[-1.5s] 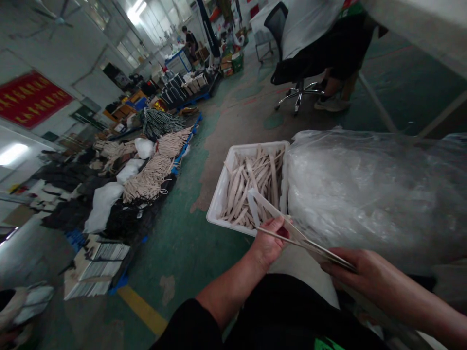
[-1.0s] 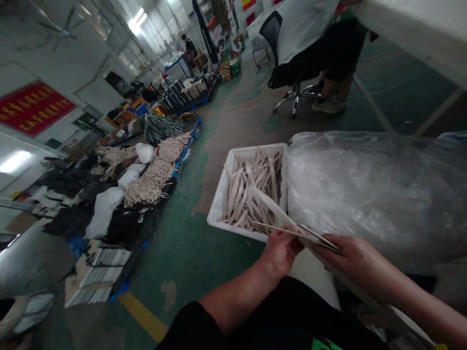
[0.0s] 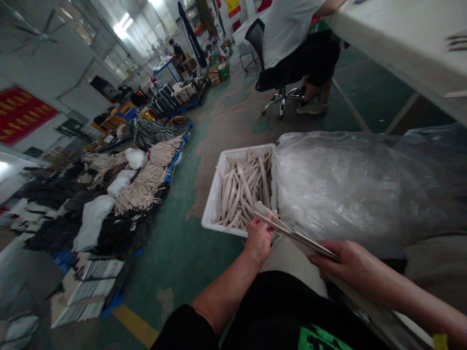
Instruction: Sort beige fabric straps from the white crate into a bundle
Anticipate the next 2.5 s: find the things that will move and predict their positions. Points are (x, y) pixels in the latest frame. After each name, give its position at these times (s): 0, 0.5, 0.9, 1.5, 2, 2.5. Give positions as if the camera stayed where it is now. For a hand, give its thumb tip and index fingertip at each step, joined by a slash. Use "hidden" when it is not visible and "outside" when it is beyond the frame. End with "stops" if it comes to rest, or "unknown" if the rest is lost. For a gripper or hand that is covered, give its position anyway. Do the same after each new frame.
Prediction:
bundle of beige fabric straps: (318, 250) (318, 238) (329, 245) (326, 242) (325, 251) (322, 241)
translucent plastic sleeve: (263, 211) (271, 215) (270, 217) (262, 212) (284, 235) (297, 236)
left hand: (278, 217)/(278, 219) (279, 215)/(291, 225) (284, 219)/(280, 224) (287, 224)/(281, 225) (313, 246)/(306, 243) (310, 244)/(304, 239)
right hand: (304, 251)/(315, 265) (308, 247)/(319, 261) (318, 254)/(332, 269) (315, 249)/(324, 261) (317, 254)/(323, 266) (312, 246)/(322, 260)

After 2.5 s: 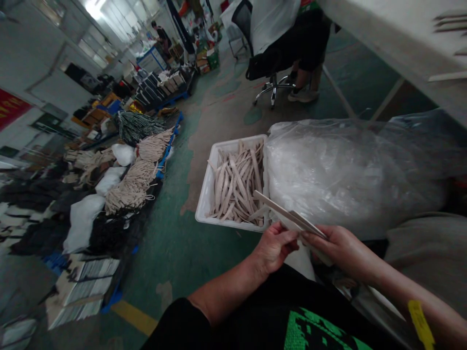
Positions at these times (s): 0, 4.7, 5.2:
bundle of beige fabric straps: (309, 228) (360, 201) (355, 199)
left hand: (298, 232)/(292, 227) (274, 219)/(270, 222) unknown
right hand: (300, 234)/(309, 246) (339, 189)/(331, 197) (338, 193)/(328, 198)

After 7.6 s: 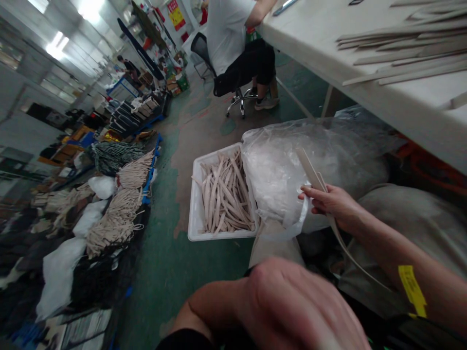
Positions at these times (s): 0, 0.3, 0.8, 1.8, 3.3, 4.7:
bundle of beige fabric straps: (323, 193) (321, 192) (316, 194) (283, 222) (276, 228) (270, 238)
translucent plastic sleeve: (296, 227) (299, 216) (292, 228) (233, 203) (237, 213) (235, 221)
left hand: (329, 319)/(323, 295) (300, 237)/(294, 233) (288, 262)/(276, 268) (228, 199)/(233, 204) (242, 212)/(244, 217) (247, 219)/(252, 224)
right hand: (297, 187)/(302, 192) (295, 186)/(301, 192) (292, 191)/(296, 193) (270, 221)/(276, 238) (267, 231)/(272, 244) (266, 240)/(268, 249)

